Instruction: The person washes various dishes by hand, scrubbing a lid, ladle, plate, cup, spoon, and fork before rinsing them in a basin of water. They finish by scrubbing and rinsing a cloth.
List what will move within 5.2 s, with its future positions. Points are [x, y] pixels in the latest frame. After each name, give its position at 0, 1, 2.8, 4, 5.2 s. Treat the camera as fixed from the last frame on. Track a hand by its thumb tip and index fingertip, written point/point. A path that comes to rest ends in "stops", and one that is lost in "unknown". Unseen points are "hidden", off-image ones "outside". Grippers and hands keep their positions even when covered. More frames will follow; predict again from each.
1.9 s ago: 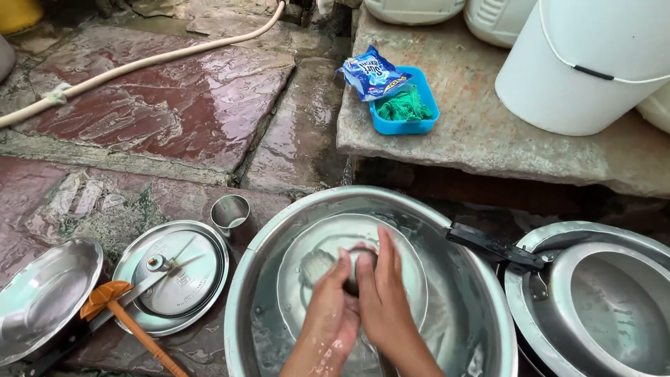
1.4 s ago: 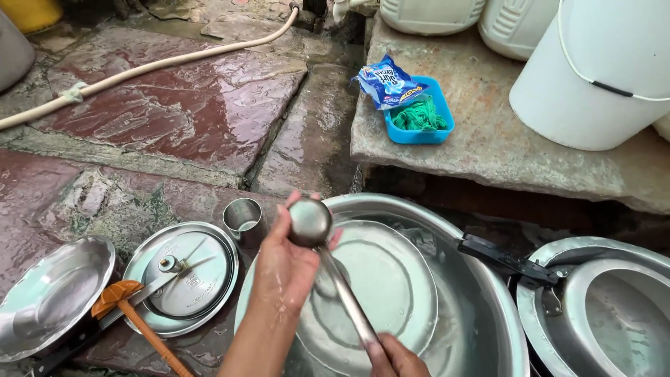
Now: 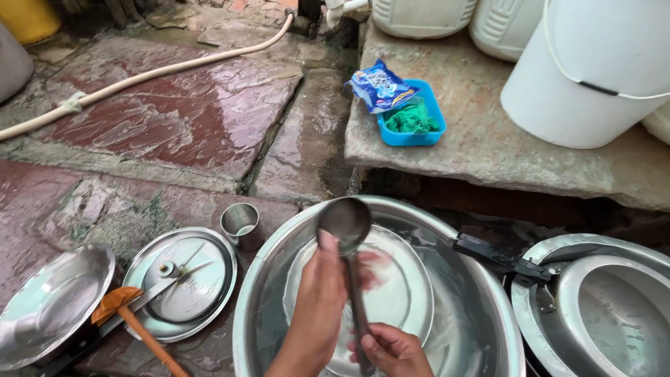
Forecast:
steel ladle: [353, 278] [355, 277] [294, 309] [286, 264] [172, 302]
left hand: [317, 237]/[358, 243] [336, 236]/[363, 235] [279, 278]/[288, 271] [307, 284]/[314, 277] [190, 327]/[199, 325]
right hand: [369, 338]/[361, 332] [354, 303]/[357, 299] unknown

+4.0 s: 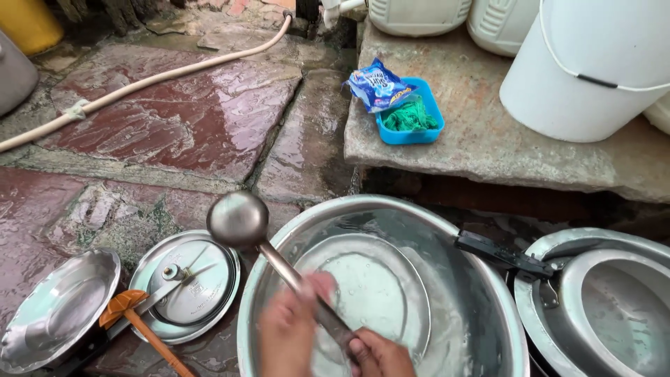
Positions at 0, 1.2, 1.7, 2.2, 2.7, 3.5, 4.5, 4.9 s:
steel ladle: [285, 270] [172, 310] [174, 318] stops
steel serving spork: [336, 316] [336, 316] [332, 325] [338, 314] [344, 320] [346, 318] [370, 363] [360, 367]
left hand: [306, 290]/[314, 282] [192, 334]/[202, 331] [284, 318]/[278, 296] [335, 284]/[330, 275] [318, 273]/[323, 269] [307, 269]/[324, 259] [335, 304]/[364, 303] [349, 310]/[361, 314]
right hand: [353, 341]/[350, 352] [346, 366]/[344, 362] [352, 372]/[347, 326] [367, 367]/[360, 337] [375, 363]/[368, 330] [377, 362]/[367, 329] [364, 310]/[378, 299] [365, 327]/[369, 308]

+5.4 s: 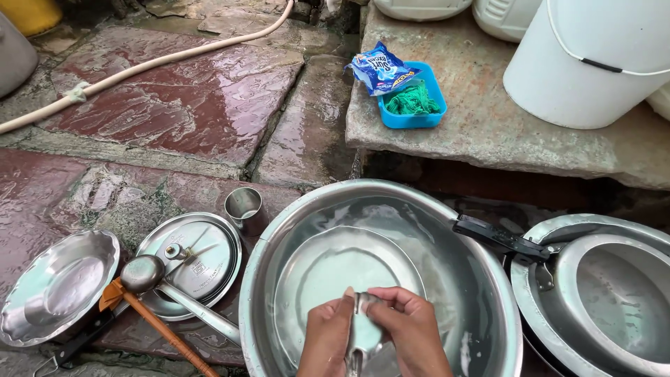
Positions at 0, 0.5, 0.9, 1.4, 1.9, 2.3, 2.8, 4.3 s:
steel serving spork: [358, 349] [360, 304] [386, 293] [354, 250] [236, 254] [187, 279] [178, 266] [171, 274]
round steel plate: [350, 298] [350, 298] [350, 298] [350, 298] [350, 298] [350, 298] [350, 298] [374, 298]
left hand: [350, 292]/[366, 307] [335, 258]/[349, 264] [303, 267]/[315, 267] [357, 194]/[374, 182] [245, 263]/[256, 256] [176, 266]/[191, 266] [196, 284]/[174, 278] [303, 308]/[300, 286]
right hand: [370, 305]/[368, 296] [353, 302]/[360, 284] [389, 299]/[385, 303] [361, 300]/[351, 307] [362, 318]/[347, 317] [363, 317]/[353, 314] [367, 315]/[359, 300] [371, 352]/[377, 324]

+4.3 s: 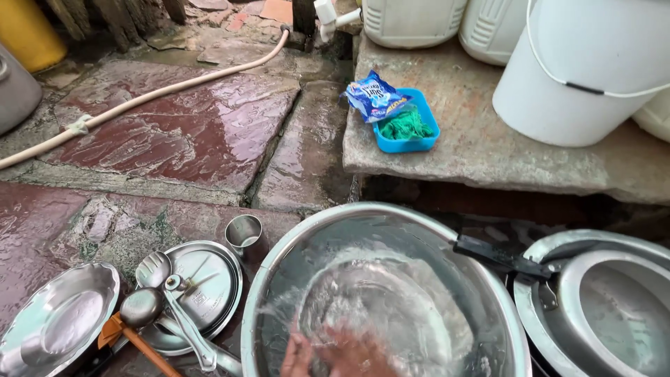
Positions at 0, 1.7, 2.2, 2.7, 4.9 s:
round steel plate: [375, 328] [391, 321] [373, 337] [353, 355] [389, 323]
left hand: [303, 338]/[300, 315] [278, 312]/[317, 301] unknown
right hand: outside/[379, 353] [322, 371]/[316, 351] unknown

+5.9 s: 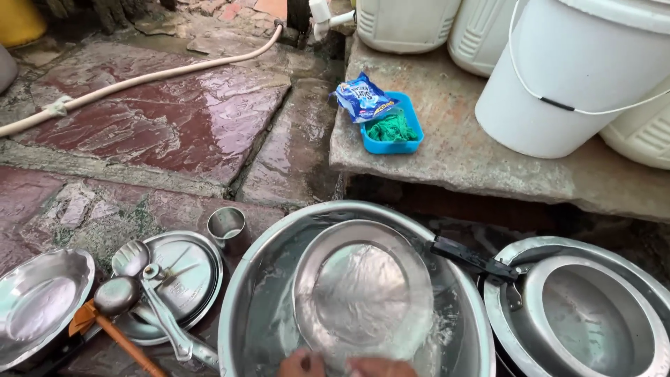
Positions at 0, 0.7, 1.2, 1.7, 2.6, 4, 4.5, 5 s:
round steel plate: [362, 296] [385, 324] [383, 319] [383, 321] [375, 321] [118, 183] [123, 208] [111, 221]
black square dish: [400, 313] [400, 313] [400, 313] [400, 313] [400, 313] [400, 313] [379, 319] [367, 322]
left hand: [313, 352]/[310, 352] [314, 363]/[301, 337] [312, 347]/[303, 328] [311, 344]/[308, 328] [294, 333]/[295, 325] [97, 239]/[84, 237] [109, 242]/[97, 248] [169, 234]/[161, 224]
right hand: [361, 368]/[355, 350] [366, 318]/[368, 285] [348, 337]/[343, 304] [342, 349]/[336, 319] [371, 322]/[367, 308] unknown

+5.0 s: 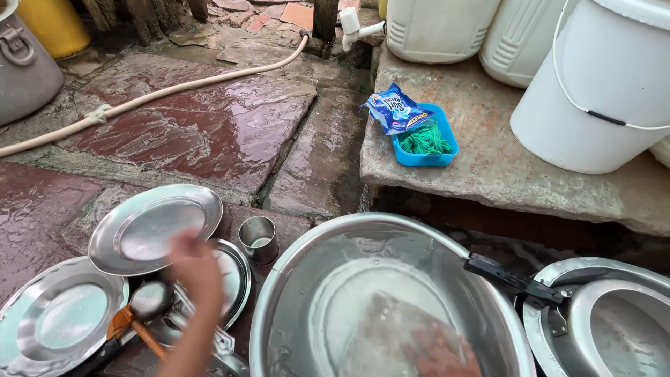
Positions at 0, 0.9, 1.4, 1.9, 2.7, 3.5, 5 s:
black square dish: [403, 343] [391, 337] [407, 328] [399, 310] [396, 333] [395, 337] [396, 339]
left hand: [207, 245]/[200, 234] [353, 317]/[348, 318] [356, 304]/[362, 297] [338, 301]/[366, 295] [339, 339]/[342, 325] [347, 323]/[351, 305] [359, 331]/[360, 311]

